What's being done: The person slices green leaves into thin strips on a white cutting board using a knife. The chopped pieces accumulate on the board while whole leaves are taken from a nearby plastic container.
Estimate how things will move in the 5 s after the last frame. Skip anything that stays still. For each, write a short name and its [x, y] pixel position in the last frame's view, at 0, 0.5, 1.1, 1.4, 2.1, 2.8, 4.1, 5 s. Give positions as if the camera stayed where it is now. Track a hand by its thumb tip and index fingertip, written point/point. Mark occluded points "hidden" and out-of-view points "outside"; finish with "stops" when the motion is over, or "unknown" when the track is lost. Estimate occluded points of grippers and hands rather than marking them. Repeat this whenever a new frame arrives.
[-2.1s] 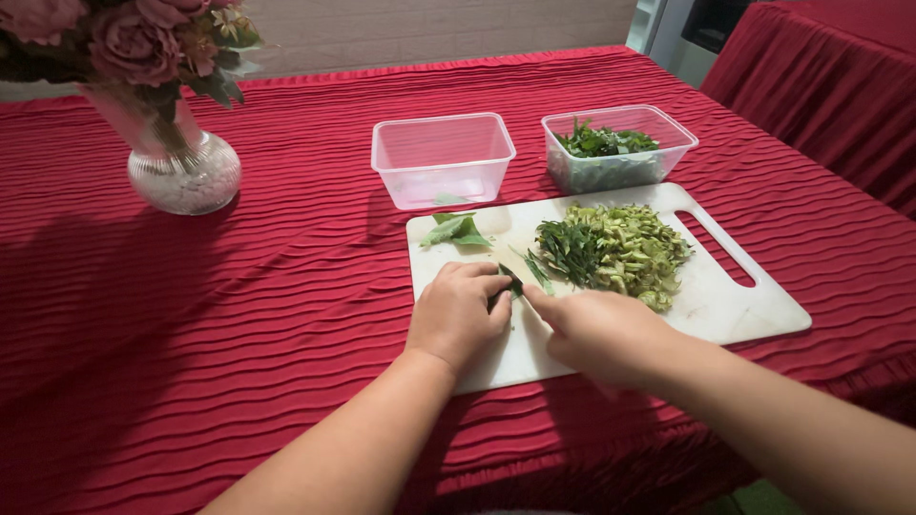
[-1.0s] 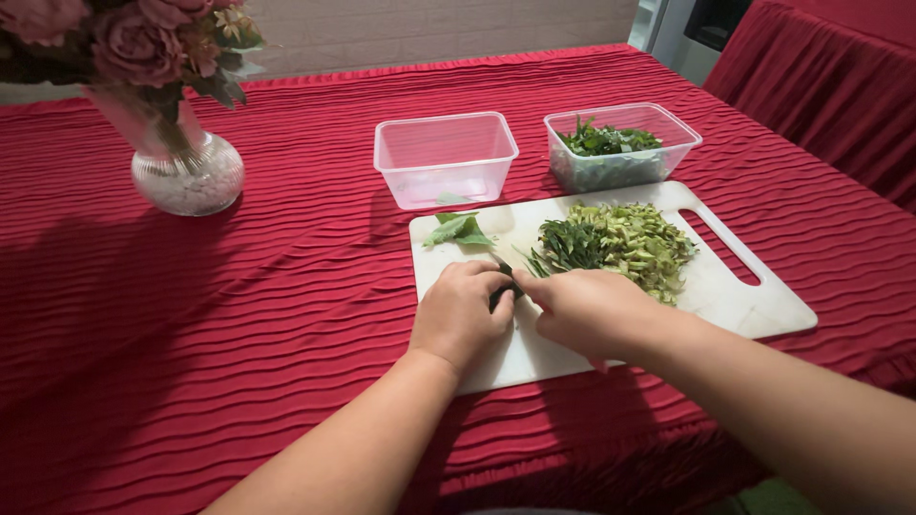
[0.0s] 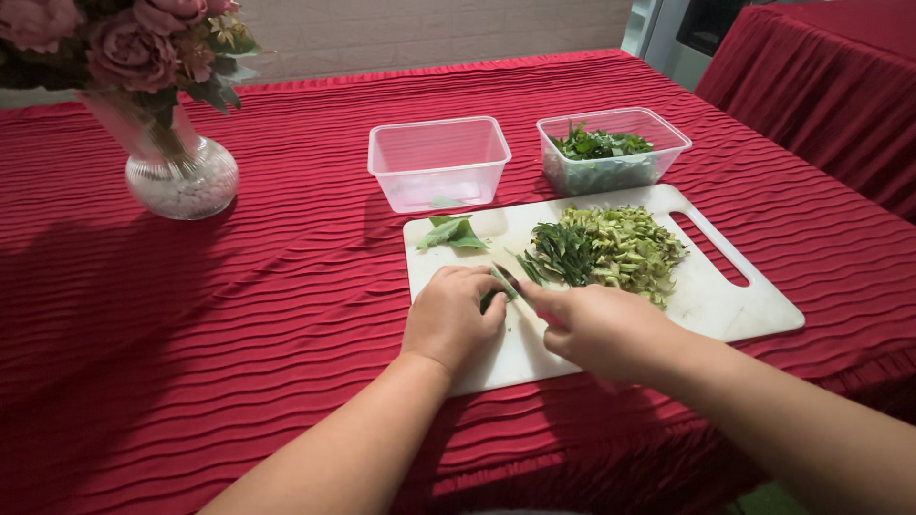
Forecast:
small kitchen knife: [518, 289] [503, 279] [535, 290] [512, 292] [518, 304] [511, 290] [510, 304] [514, 299]
left hand: [503, 299]/[502, 291] [504, 300]/[498, 291] [499, 300]/[500, 290] [502, 297]/[498, 287] [499, 300]/[492, 291] [495, 300]/[493, 292] [496, 298]/[486, 291] [493, 301]/[483, 298]
right hand: [550, 339]/[521, 280] [541, 322]/[504, 277] [555, 336]/[528, 272] [542, 339]/[511, 283] [565, 353]/[524, 301] [550, 343]/[525, 290] [543, 355]/[514, 299] [540, 342]/[507, 284]

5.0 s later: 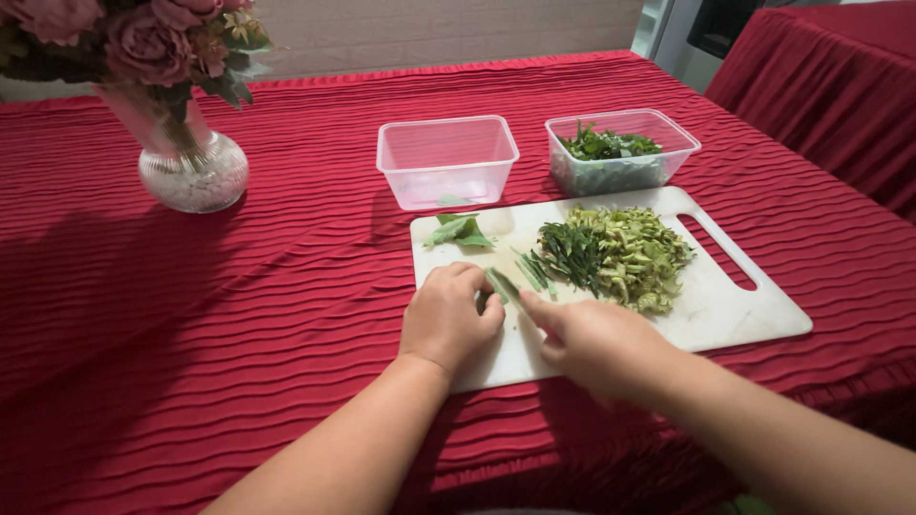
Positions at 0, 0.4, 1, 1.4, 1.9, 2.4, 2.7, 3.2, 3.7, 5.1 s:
small kitchen knife: [517, 296] [509, 297] [502, 288] [521, 289] [506, 297] [494, 281] [507, 297] [508, 301] [490, 283] [498, 288]
right hand: [542, 339]/[510, 281] [540, 345]/[510, 286] [540, 334]/[509, 295] [544, 338]/[512, 280] [545, 347]/[508, 293] [534, 330]/[507, 298] [547, 348]/[512, 297] [542, 356]/[507, 295] [518, 325]/[494, 294] [532, 332]/[499, 283]

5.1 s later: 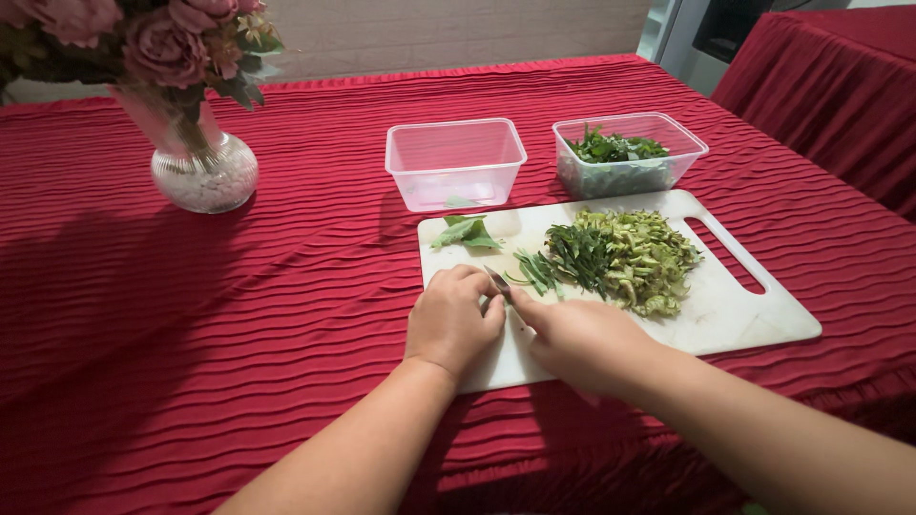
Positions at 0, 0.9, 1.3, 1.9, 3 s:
small kitchen knife: [505, 289] [516, 304] [548, 274] [520, 283] [517, 284]
folded bunch of green leaves: [487, 299] [511, 281] hidden hidden hidden
small pile of whole green leaves: [465, 233] [465, 233] [475, 240] [476, 262] [499, 281]
left hand: [500, 300]/[489, 299] [485, 261]/[489, 257] [487, 277]/[490, 266] [482, 284]/[485, 251] [507, 298]/[502, 284]
right hand: [540, 334]/[506, 285] [560, 358]/[524, 302] [575, 318]/[548, 262] [549, 331]/[518, 275] [557, 336]/[525, 285]

